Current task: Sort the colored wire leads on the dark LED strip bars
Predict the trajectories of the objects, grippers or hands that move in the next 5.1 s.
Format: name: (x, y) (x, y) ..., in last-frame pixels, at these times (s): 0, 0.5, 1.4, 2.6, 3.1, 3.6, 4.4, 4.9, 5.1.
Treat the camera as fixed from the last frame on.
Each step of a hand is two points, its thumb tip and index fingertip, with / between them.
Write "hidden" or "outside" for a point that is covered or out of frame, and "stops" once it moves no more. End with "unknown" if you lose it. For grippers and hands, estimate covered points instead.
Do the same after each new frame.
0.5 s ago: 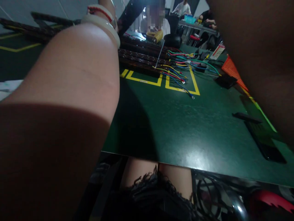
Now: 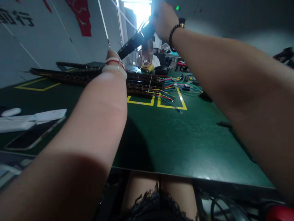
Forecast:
dark LED strip bar with colored wire leads: hidden (114, 58) (113, 71) (110, 107) (110, 105) (109, 104) (106, 102) stops

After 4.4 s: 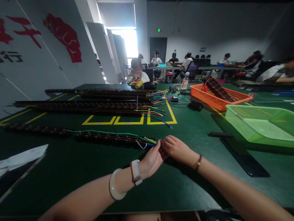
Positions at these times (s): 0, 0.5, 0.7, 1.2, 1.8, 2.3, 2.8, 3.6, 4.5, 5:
left hand: (161, 141)/(165, 143) (159, 140)/(168, 141) (160, 139)/(168, 140) (163, 140)/(167, 141) (161, 140)/(168, 144) (161, 140)/(167, 143) (161, 141)/(167, 145) (161, 140)/(167, 143) (160, 141)/(169, 145) (160, 141)/(168, 149)
right hand: (164, 148)/(160, 146) (170, 153)/(171, 147) (169, 152)/(169, 147) (170, 143)/(171, 143) (169, 135)/(168, 134) (172, 148)/(174, 148) (171, 137)/(171, 137) (172, 136)/(174, 137) (175, 143)/(178, 145) (172, 145)/(178, 147)

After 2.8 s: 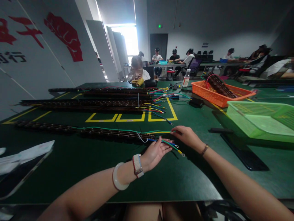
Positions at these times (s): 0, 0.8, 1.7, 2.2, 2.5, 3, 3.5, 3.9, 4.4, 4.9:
left hand: (162, 136)/(168, 140) (161, 136)/(168, 139) (161, 136)/(170, 141) (160, 136)/(168, 144) (160, 135)/(169, 142) (163, 136)/(173, 143) (170, 142)/(178, 154) (167, 138)/(177, 152) (166, 138)/(177, 150) (165, 136)/(176, 150)
right hand: (172, 133)/(172, 133) (172, 132)/(174, 133) (175, 139)/(179, 140) (173, 140)/(179, 143) (175, 135)/(185, 144) (171, 140)/(178, 146) (170, 143)/(177, 149) (169, 144)/(178, 148) (170, 135)/(166, 129) (165, 140)/(167, 142)

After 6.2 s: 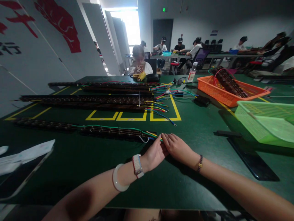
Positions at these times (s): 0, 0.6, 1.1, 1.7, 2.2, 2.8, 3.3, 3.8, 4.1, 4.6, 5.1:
left hand: (163, 136)/(169, 137) (163, 136)/(169, 137) (163, 136)/(171, 139) (166, 138)/(170, 140) (165, 137)/(170, 139) (164, 137)/(170, 138) (163, 137)/(172, 140) (164, 137)/(172, 140) (164, 137)/(173, 142) (164, 137)/(174, 142) (163, 135)/(171, 139)
right hand: (166, 145)/(160, 137) (171, 148)/(173, 148) (172, 143)/(174, 145) (175, 131)/(172, 132) (175, 131)/(172, 128) (172, 149)/(173, 146) (175, 136)/(175, 136) (174, 135)/(175, 138) (174, 138)/(177, 143) (174, 135)/(176, 135) (175, 142)/(182, 147)

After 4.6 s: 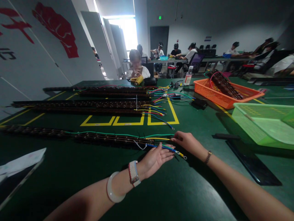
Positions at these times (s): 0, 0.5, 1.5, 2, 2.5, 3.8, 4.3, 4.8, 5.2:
left hand: (162, 142)/(172, 147) (160, 140)/(169, 144) (160, 143)/(162, 152) (160, 143)/(169, 149) (160, 143)/(167, 149) (169, 149)/(174, 160) (170, 149)/(174, 160) (168, 147)/(173, 157) (161, 140)/(170, 145)
right hand: (172, 139)/(175, 140) (173, 147)/(181, 152) (177, 146)/(183, 150) (176, 146)/(182, 151) (169, 150)/(176, 158) (171, 152)/(177, 156) (164, 148)/(162, 135) (162, 145)/(166, 146) (163, 143)/(166, 145)

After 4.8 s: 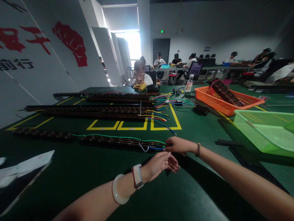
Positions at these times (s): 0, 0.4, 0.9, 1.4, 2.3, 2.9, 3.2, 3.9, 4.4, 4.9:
dark LED strip bar with colored wire leads: (88, 140) (90, 139) (89, 140) (89, 139) (90, 139) (90, 137) (90, 136) (87, 134) stops
left hand: (171, 152)/(177, 162) (164, 145)/(173, 150) (164, 146)/(166, 147) (164, 144)/(171, 147) (163, 144)/(170, 149) (162, 142)/(169, 147) stops
right hand: (165, 150)/(169, 151) (166, 148)/(169, 150) (166, 155)/(163, 150) (175, 160)/(180, 159) (178, 138)/(179, 139) (177, 142)/(176, 140) (173, 163)/(174, 156) (175, 155)/(176, 157) (177, 145)/(178, 151) (175, 142)/(180, 153)

